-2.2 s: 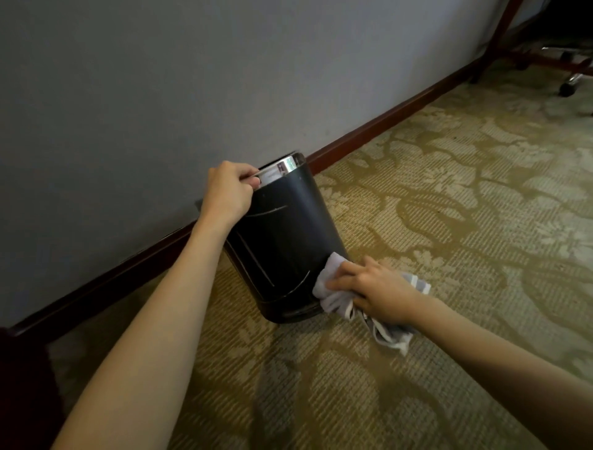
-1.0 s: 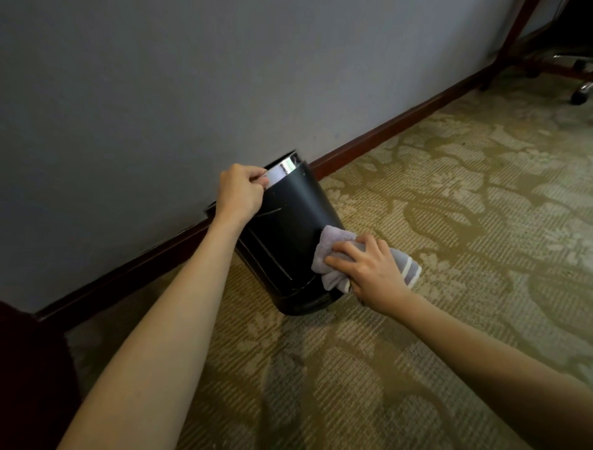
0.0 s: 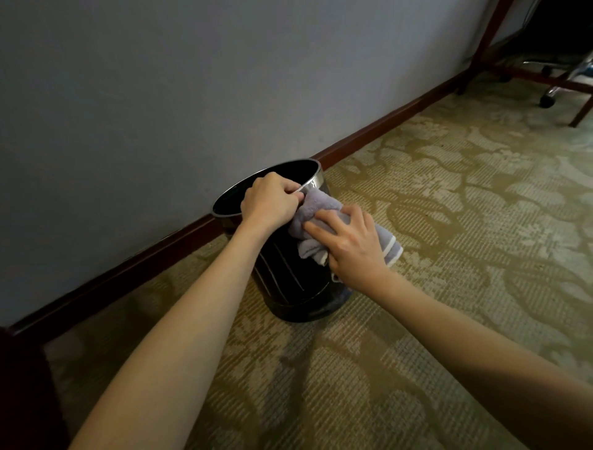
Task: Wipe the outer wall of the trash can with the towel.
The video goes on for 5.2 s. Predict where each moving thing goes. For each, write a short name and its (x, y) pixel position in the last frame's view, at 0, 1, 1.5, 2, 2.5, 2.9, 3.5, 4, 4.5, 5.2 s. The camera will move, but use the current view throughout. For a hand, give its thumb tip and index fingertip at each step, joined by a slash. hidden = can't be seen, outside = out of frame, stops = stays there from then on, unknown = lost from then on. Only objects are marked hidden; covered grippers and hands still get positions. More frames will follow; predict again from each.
black trash can with chrome rim: (285, 246) (281, 244) (297, 238) (302, 240) (280, 242) (260, 240) (270, 241) (277, 243) (278, 246) (275, 241)
lavender-gray towel with white trim: (335, 232) (329, 236) (355, 235) (371, 232) (337, 223) (353, 283) (314, 226) (366, 306) (323, 222) (349, 295)
left hand: (303, 188)/(306, 190) (302, 195)/(304, 203) (256, 209)/(268, 206) (274, 216)/(282, 222) (238, 194)/(251, 200) (205, 193)/(214, 199) (232, 197)/(243, 203) (250, 197)/(258, 205) (263, 199)/(271, 207) (249, 193)/(257, 195)
right hand: (328, 241)/(311, 225) (324, 245)/(304, 224) (352, 240)/(334, 217) (369, 231)/(351, 212) (344, 212)/(320, 187) (340, 276)/(319, 264) (310, 218)/(289, 196) (341, 296)/(328, 286) (318, 217)/(299, 193) (335, 304)/(318, 288)

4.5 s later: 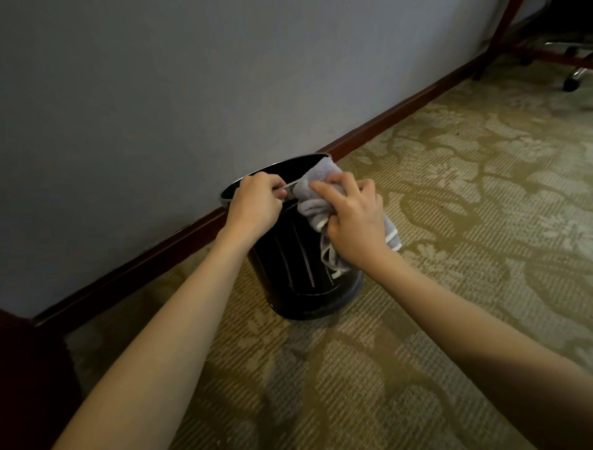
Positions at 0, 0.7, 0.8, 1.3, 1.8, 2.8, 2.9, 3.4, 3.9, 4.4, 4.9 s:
black trash can with chrome rim: (292, 238) (288, 234) (287, 235) (282, 235) (295, 236) (292, 232) (295, 232) (295, 232) (310, 241) (343, 264) (326, 259)
lavender-gray towel with white trim: (337, 213) (364, 288) (355, 272) (325, 242) (359, 307) (384, 302) (385, 304) (367, 262) (387, 237) (413, 243) (366, 210)
left hand: (275, 191)/(284, 199) (261, 186)/(269, 187) (264, 187)/(270, 186) (271, 189)/(275, 191) (280, 189)/(286, 191) (272, 183)/(279, 185) (277, 184)/(284, 187) (286, 184)/(290, 194) (305, 191)/(309, 201) (335, 179)/(339, 191) (298, 186)/(298, 189)
right hand: (333, 209)/(312, 185) (349, 297)/(331, 281) (344, 275)/(326, 258) (317, 258)/(295, 231) (342, 316)/(322, 302) (374, 279)/(356, 259) (375, 281)/(359, 261) (370, 246)/(351, 224) (397, 221)/(383, 191) (424, 227)/(406, 196) (365, 194)/(346, 163)

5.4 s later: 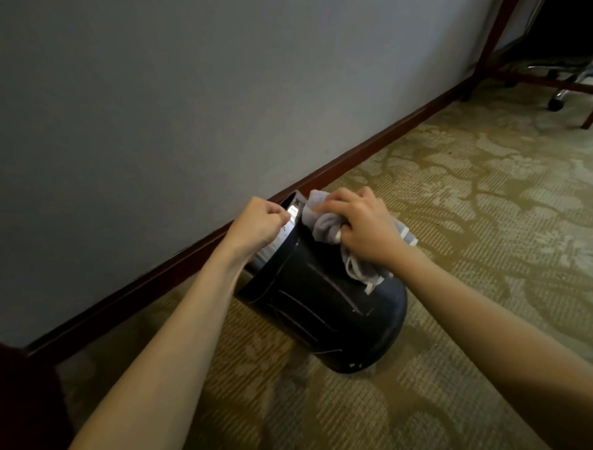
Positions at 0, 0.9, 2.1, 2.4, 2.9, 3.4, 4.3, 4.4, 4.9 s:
black trash can with chrome rim: (320, 286) (304, 284) (299, 280) (316, 280) (313, 275) (321, 276) (314, 266) (314, 265) (332, 256)
lavender-gray towel with white trim: (350, 237) (359, 265) (415, 297) (395, 281) (409, 300) (378, 278) (429, 305) (429, 302) (440, 298)
left hand: (290, 214)/(288, 229) (275, 221)/(271, 225) (264, 221)/(262, 222) (301, 216)/(291, 217) (287, 214)/(282, 214) (311, 211)/(307, 212) (282, 193)/(284, 211) (277, 192)/(287, 222) (299, 273)/(306, 257)
right hand: (338, 219)/(314, 206) (341, 276)/(319, 264) (386, 303)/(374, 297) (370, 275)/(350, 262) (383, 312)/(371, 294) (360, 276)/(339, 261) (403, 298)/(398, 285) (400, 295)/(397, 281) (407, 281)/(404, 267)

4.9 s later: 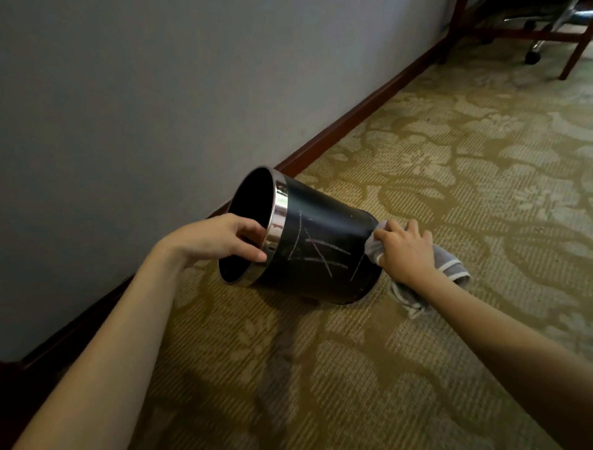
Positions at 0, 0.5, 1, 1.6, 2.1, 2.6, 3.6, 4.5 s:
black trash can with chrome rim: (300, 237) (305, 231) (313, 225) (292, 228) (284, 227) (289, 224) (306, 220) (311, 221)
lavender-gray towel with white trim: (415, 264) (416, 264) (418, 269) (329, 209) (370, 243) (355, 241) (399, 267) (389, 236)
left hand: (268, 257)/(275, 241) (275, 240)/(278, 234) (284, 224)/(292, 222) (251, 223)/(248, 229) (246, 221)/(243, 227) (249, 214)/(242, 222) (279, 205)/(274, 214) (266, 202)/(266, 211)
right hand: (383, 252)/(380, 239) (385, 247)/(381, 236) (390, 250)/(386, 238) (314, 194)/(300, 182) (349, 228)/(344, 216) (330, 249)/(325, 237) (374, 274)/(366, 260) (379, 213)/(372, 205)

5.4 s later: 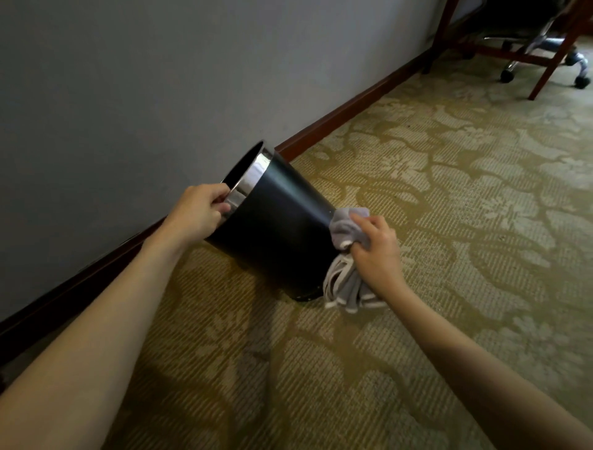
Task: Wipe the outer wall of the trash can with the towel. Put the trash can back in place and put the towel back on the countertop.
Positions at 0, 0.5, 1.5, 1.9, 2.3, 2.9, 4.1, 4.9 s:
black trash can with chrome rim: (276, 223) (285, 238) (301, 240) (301, 241) (304, 223) (233, 186) (249, 206) hidden
lavender-gray towel with white trim: (352, 262) (370, 272) (387, 310) (361, 305) (308, 314) (281, 246) (317, 246) hidden
left hand: (222, 206)/(224, 212) (225, 222)/(232, 225) (248, 215)/(261, 221) (271, 239)/(286, 242) (265, 240)/(287, 239) (205, 175)/(214, 177) (224, 213)/(241, 193) unknown
right hand: (356, 242)/(351, 213) (366, 244)/(358, 225) (370, 279)/(362, 265) (374, 270)/(362, 271) (329, 298)/(321, 294) (297, 223)/(295, 221) (321, 231)/(316, 204) unknown

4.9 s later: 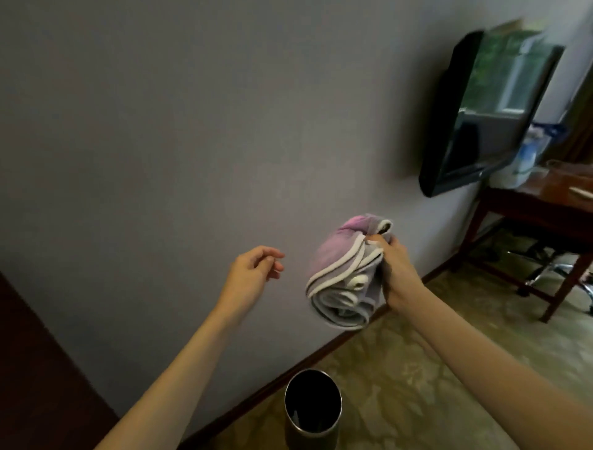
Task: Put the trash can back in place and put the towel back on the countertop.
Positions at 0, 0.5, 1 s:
lavender-gray towel with white trim: (348, 273) (274, 181) outside
left hand: (269, 261)/(283, 260) (178, 206)/(207, 209) outside
right hand: (364, 237)/(362, 231) (309, 160)/(306, 150) outside

